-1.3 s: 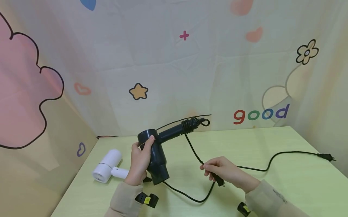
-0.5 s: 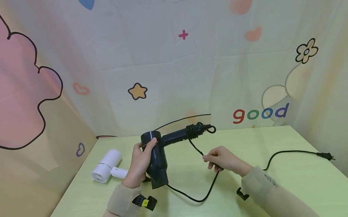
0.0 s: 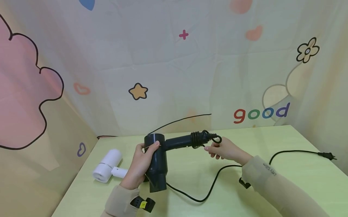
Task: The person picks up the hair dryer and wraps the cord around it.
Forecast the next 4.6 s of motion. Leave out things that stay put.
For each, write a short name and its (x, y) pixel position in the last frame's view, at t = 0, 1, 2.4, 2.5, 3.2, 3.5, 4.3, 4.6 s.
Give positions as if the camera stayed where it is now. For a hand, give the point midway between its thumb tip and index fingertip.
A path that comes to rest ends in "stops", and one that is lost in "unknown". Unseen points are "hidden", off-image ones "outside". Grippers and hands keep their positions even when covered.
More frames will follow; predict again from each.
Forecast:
black hair dryer with cord: (166, 146) (174, 154) (169, 152) (169, 151) (167, 147) (166, 146) (166, 148) (167, 149)
left hand: (157, 140) (165, 143) (161, 142) (161, 141) (158, 139) (157, 139) (158, 141) (158, 143)
right hand: (207, 149) (211, 132) (203, 136) (202, 138) (199, 151) (197, 156) stops

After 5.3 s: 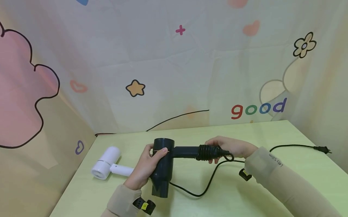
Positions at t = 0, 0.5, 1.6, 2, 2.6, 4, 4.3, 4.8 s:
black hair dryer with cord: (175, 154) (180, 159) (184, 155) (188, 156) (191, 153) (240, 126) (245, 125) (251, 123)
left hand: (166, 144) (174, 145) (179, 140) (183, 140) (183, 139) unknown
right hand: (205, 153) (209, 156) (200, 160) (204, 166) (208, 164) (244, 140) (247, 138) (252, 136)

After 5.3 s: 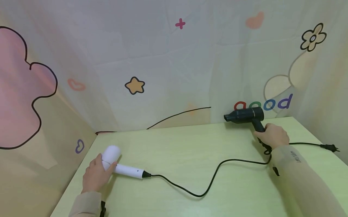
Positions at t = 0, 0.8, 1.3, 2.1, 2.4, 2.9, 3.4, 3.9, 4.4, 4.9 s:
white hair dryer with black cord: (115, 168) (115, 168) (116, 172) (118, 170) (119, 165) (126, 162) (137, 156) (146, 153) (148, 151) (149, 148)
left hand: (114, 155) (113, 156) (115, 159) (116, 160) (117, 156) (124, 153) (134, 147) (141, 144) (142, 142) (141, 139)
right hand: (254, 132) (252, 136) (252, 136) (232, 139) (223, 143) (210, 147) (202, 150) (204, 150) (205, 147) (201, 155)

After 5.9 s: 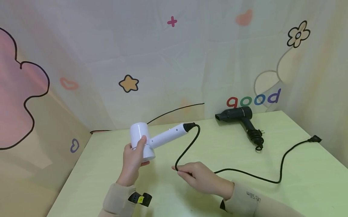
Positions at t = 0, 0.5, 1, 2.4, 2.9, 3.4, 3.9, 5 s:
white hair dryer with black cord: (152, 143) (158, 155) (154, 158) (149, 148) (150, 147) (151, 148) (148, 146) (149, 156)
left hand: (145, 137) (156, 143) (152, 145) (141, 140) (143, 139) (144, 140) (141, 140) (146, 144)
right hand: (178, 168) (181, 163) (191, 146) (191, 163) (187, 166) (186, 164) (189, 164) (197, 143)

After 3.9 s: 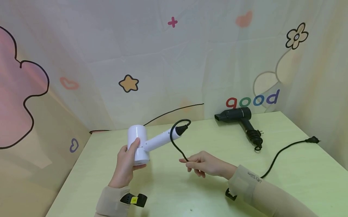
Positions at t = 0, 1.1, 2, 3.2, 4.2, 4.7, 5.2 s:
white hair dryer with black cord: (148, 146) (149, 156) (149, 161) (157, 153) (147, 148) (148, 144) (151, 143)
left hand: (141, 139) (146, 144) (146, 147) (150, 140) (138, 139) (140, 135) (143, 134)
right hand: (189, 164) (197, 143) (198, 131) (202, 128) (189, 149) (186, 157) (185, 156)

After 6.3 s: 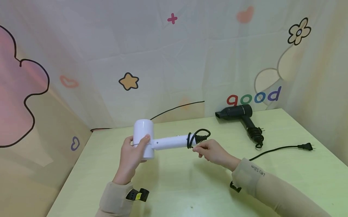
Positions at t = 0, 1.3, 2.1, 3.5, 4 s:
white hair dryer with black cord: (154, 144) (161, 154) (162, 151) (151, 139) (150, 138)
left hand: (147, 135) (156, 139) (154, 137) (143, 130) (141, 129)
right hand: (195, 148) (204, 132) (203, 136) (195, 148) (192, 156)

